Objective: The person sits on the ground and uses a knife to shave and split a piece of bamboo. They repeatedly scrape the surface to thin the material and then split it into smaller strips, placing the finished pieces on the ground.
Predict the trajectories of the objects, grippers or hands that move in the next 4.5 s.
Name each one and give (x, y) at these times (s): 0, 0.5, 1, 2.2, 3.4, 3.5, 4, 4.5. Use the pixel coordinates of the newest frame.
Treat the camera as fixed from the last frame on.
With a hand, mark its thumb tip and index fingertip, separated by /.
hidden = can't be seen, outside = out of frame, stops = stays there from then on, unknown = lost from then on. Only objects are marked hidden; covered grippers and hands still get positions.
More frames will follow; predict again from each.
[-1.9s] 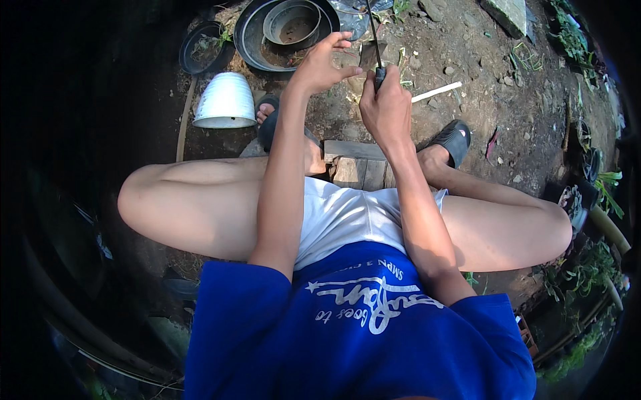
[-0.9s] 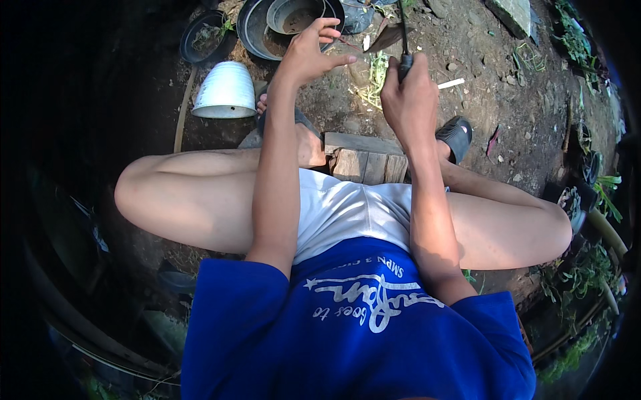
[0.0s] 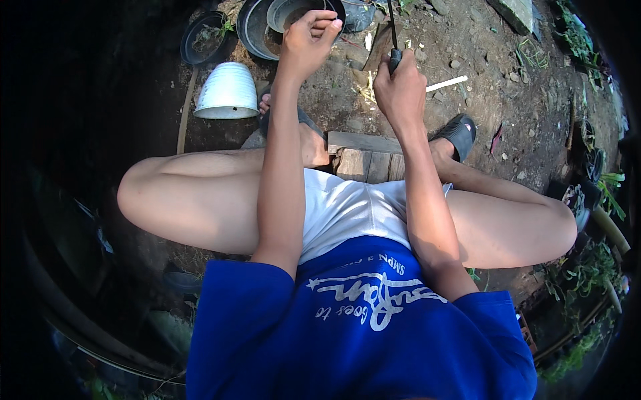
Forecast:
black-handled knife: (394, 32) (392, 31) (379, 36) (399, 27) (406, 33) (402, 27) (371, 37) (389, 30)
flat bamboo slat: (379, 48) (378, 48) (374, 54) (378, 47) (376, 40) (376, 51) (367, 55) (378, 49)
left hand: (340, 22)/(334, 15) (339, 19)/(333, 11) (337, 16)/(334, 11) (371, 66)/(369, 58) (338, 44)/(345, 18) (337, 44)/(345, 18) (325, 42)/(333, 18) (347, 58)/(354, 30)
right hand: (384, 56)/(395, 66) (384, 60)/(397, 62) (376, 70)/(387, 72) (385, 57)/(395, 65) (393, 51)/(404, 61) (385, 54)/(397, 63) (372, 68)/(382, 68) (375, 60)/(384, 63)

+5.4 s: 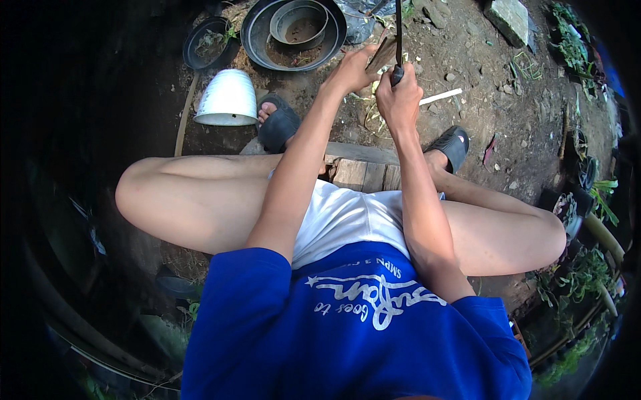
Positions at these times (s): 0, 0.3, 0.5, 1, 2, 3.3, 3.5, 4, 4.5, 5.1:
black-handled knife: (400, 40) (421, 32) (390, 36) (390, 41) (389, 43) (412, 44) (405, 51) (410, 53) (413, 45) (411, 41)
flat bamboo slat: (381, 56) (388, 45) (375, 58) (375, 60) (375, 57) (382, 52) (379, 53) (372, 59) (380, 56) (384, 58)
left hand: (383, 69)/(376, 51) (386, 71)/(377, 52) (375, 74)/(367, 47) (376, 77)/(367, 73) (373, 72)/(362, 76) (378, 58)/(375, 54) (385, 60)/(380, 53) (383, 67)/(374, 58) (390, 71)/(375, 55) (391, 71)/(379, 66)
right hand: (387, 68)/(394, 73) (396, 65)/(404, 74) (380, 72)/(390, 76) (382, 73)/(392, 81) (392, 79)/(399, 70) (404, 65)/(403, 72) (402, 69)/(403, 78) (411, 66)/(411, 77) (414, 72)/(412, 84) (407, 65)/(404, 73)

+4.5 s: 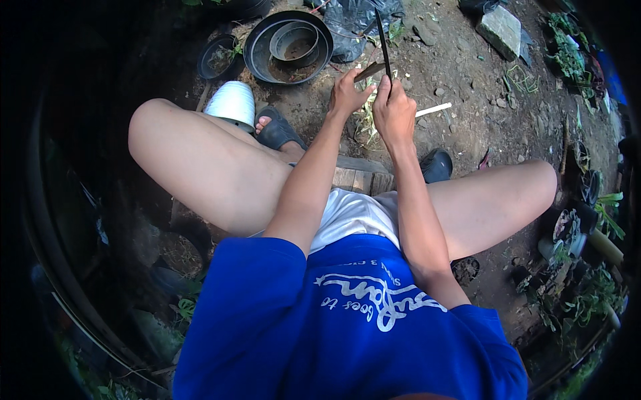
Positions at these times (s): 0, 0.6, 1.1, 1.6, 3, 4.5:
black-handled knife: (386, 55) (384, 52) (400, 45) (384, 41) (388, 46) (390, 55)
left hand: (376, 85)/(362, 71) (377, 85)/(368, 82) (377, 87)/(358, 62) (371, 97)/(351, 69) (368, 97)/(332, 65) (367, 89)/(359, 73)
right hand: (386, 79)/(388, 92) (380, 73)/(381, 82) (385, 68)/(385, 78) (377, 65)/(379, 76) (371, 68)/(373, 77) (383, 73)/(384, 83)

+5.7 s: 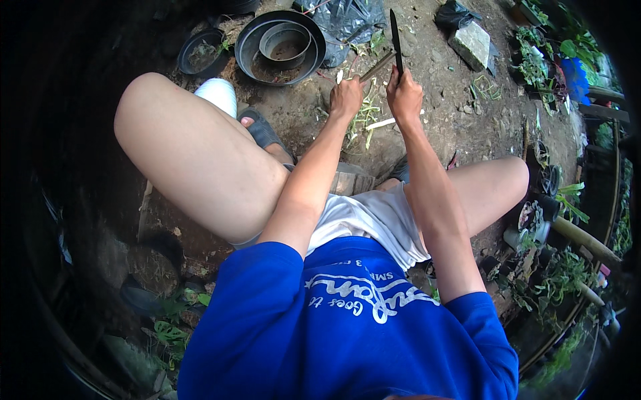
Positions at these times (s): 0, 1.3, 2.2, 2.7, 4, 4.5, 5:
black-handled knife: (398, 54) (393, 55) (382, 58) (379, 66) (366, 64) (378, 72) (378, 73)
flat bamboo slat: (375, 69) (372, 70) (358, 55) (356, 63) (350, 79) (354, 71) (357, 72)
left hand: (364, 84)/(357, 84) (379, 86)/(373, 90) (363, 72)/(352, 69) (346, 83)/(338, 83) (356, 48)/(350, 46) (358, 43)/(351, 43) (363, 44)/(357, 44)
right hand: (393, 69)/(399, 78) (389, 67)/(386, 79) (377, 78)/(379, 86) (371, 82)/(372, 89) (366, 81)/(367, 92) (378, 78)/(380, 80) (380, 80)/(381, 83)

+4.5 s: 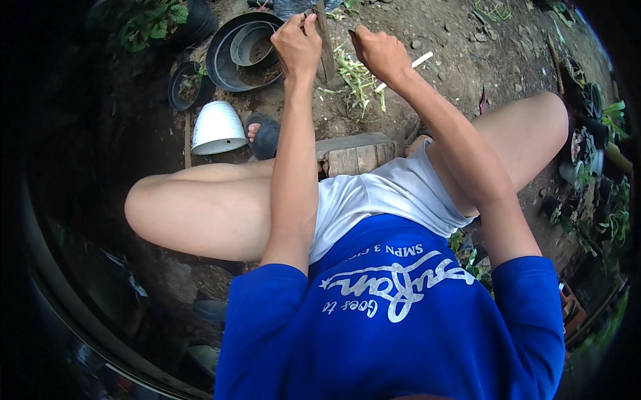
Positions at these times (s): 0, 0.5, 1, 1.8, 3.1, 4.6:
black-handled knife: (353, 33) (355, 34) (327, 49) (323, 53) (330, 74) (329, 82)
flat bamboo slat: (324, 44) (328, 44) (321, 56) (317, 60) (308, 65) (310, 74)
left hand: (313, 16)/(307, 18) (318, 14)/(313, 16) (301, 26)/(293, 28) (289, 36)/(284, 39) (299, 58)/(290, 57) (295, 73)/(288, 70)
right hand: (355, 39)/(360, 40) (360, 40)/(364, 42) (351, 68)/(353, 68) (346, 74)/(349, 77) (330, 80)/(342, 80) (325, 89)/(336, 84)

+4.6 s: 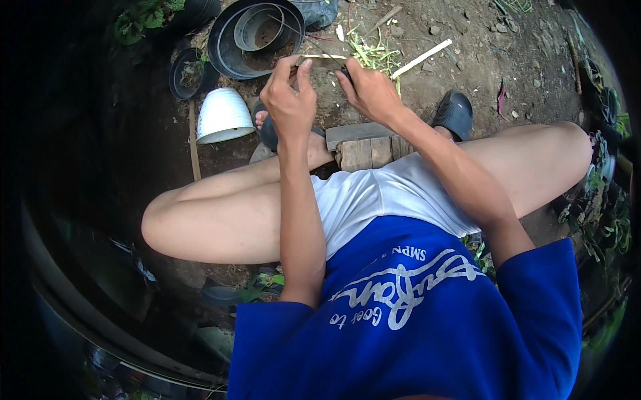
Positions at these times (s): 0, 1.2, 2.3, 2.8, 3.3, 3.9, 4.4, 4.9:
black-handled knife: (343, 70) (327, 53) (368, 70) (344, 43) (364, 84) (244, 1) (80, 119) (61, 172)
flat bamboo slat: (322, 62) (333, 63) (324, 58) (319, 63) (313, 75) (149, 162) (142, 226) (122, 242)
left hand: (307, 61)/(299, 58) (318, 65)/(312, 59) (309, 58)/(300, 55) (306, 56)/(299, 53) (289, 63)/(281, 62) (136, 259)/(129, 236) (163, 301)/(151, 293) (155, 297)/(148, 289)
right hand: (338, 77)/(350, 72) (349, 79)/(359, 79) (366, 79)/(372, 77) (358, 81)/(365, 78) (369, 89)/(374, 86) (234, 61)/(262, 11) (116, 132)/(122, 104) (77, 182)/(73, 155)

